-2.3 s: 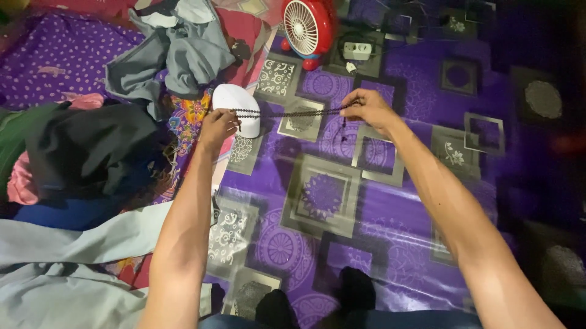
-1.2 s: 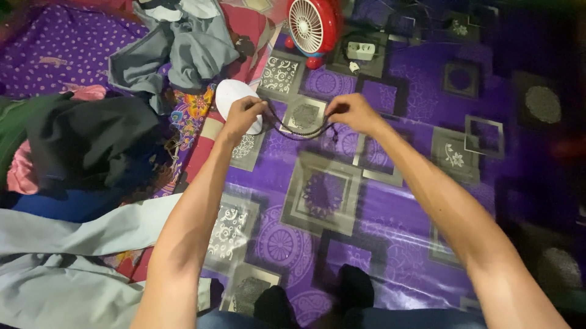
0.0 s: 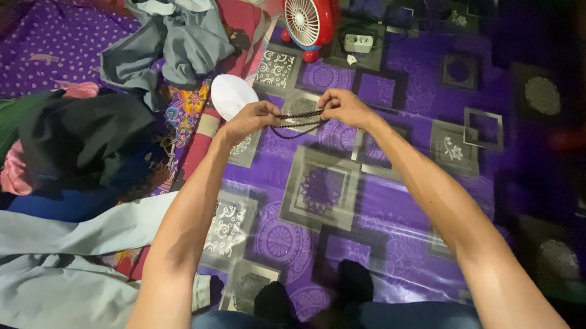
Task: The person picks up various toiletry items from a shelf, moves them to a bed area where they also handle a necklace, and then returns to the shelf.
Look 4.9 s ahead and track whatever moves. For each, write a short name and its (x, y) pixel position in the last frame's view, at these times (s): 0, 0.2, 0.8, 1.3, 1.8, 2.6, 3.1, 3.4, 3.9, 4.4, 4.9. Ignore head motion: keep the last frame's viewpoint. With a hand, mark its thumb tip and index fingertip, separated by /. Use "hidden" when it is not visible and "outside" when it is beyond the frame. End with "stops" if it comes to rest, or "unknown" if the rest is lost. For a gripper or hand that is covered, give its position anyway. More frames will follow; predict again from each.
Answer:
dark beaded necklace: (299, 123) (299, 123) (296, 114) (294, 109) (298, 109) (299, 116) (298, 117) (298, 127) (305, 124) (302, 128) (299, 124)
left hand: (279, 122)/(280, 114) (281, 120)/(281, 110) (271, 113)/(272, 105) (270, 110)/(265, 98) (269, 114)/(270, 101) (272, 117)/(271, 108) (273, 118)/(274, 111) (282, 137)/(284, 125) (307, 133)/(304, 131) (290, 127)/(292, 124) (281, 121)/(281, 112)
right hand: (322, 120)/(319, 108) (315, 123)/(313, 114) (326, 111)/(317, 103) (314, 111)/(315, 104) (323, 108)/(321, 100) (325, 113)/(322, 107) (322, 115)/(320, 110) (315, 118)/(312, 110) (309, 131)/(305, 125) (317, 123)/(316, 118) (316, 128)/(313, 121)

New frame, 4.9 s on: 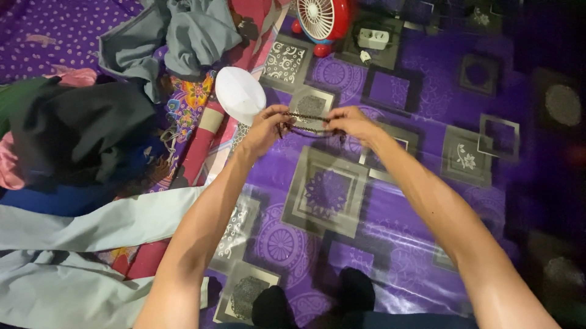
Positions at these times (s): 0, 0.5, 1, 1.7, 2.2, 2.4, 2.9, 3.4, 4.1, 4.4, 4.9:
dark beaded necklace: (309, 124) (302, 123) (309, 111) (310, 117) (306, 118) (305, 119) (306, 104) (345, 42) hidden hidden hidden
left hand: (289, 120)/(290, 110) (284, 127)/(287, 122) (282, 112)/(281, 105) (285, 125)/(290, 116) (282, 112)/(283, 105) (278, 118)/(278, 110) (280, 100)/(279, 95) (287, 48)/(277, 40) unknown
right hand: (326, 130)/(324, 122) (317, 131)/(317, 125) (334, 107)/(334, 100) (327, 103)/(327, 101) (331, 113)/(327, 107) (326, 114)/(323, 107) (324, 97)/(322, 94) (411, 9)/(403, 5) unknown

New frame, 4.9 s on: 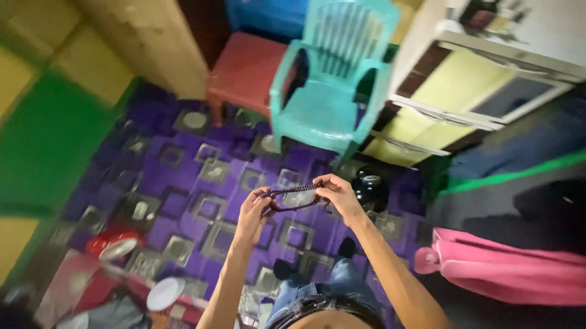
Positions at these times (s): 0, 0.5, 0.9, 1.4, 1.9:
dark beaded necklace: (295, 197) (407, 179) (465, 166) (519, 121) outside
left hand: (270, 200)/(268, 191) (379, 173)/(377, 164) (443, 157)/(441, 148) (502, 103)/(501, 96) (566, 27)/(570, 23)
right hand: (316, 190)/(314, 181) (434, 177)/(433, 166) (493, 168)/(491, 160) (541, 130)/(541, 125) outside

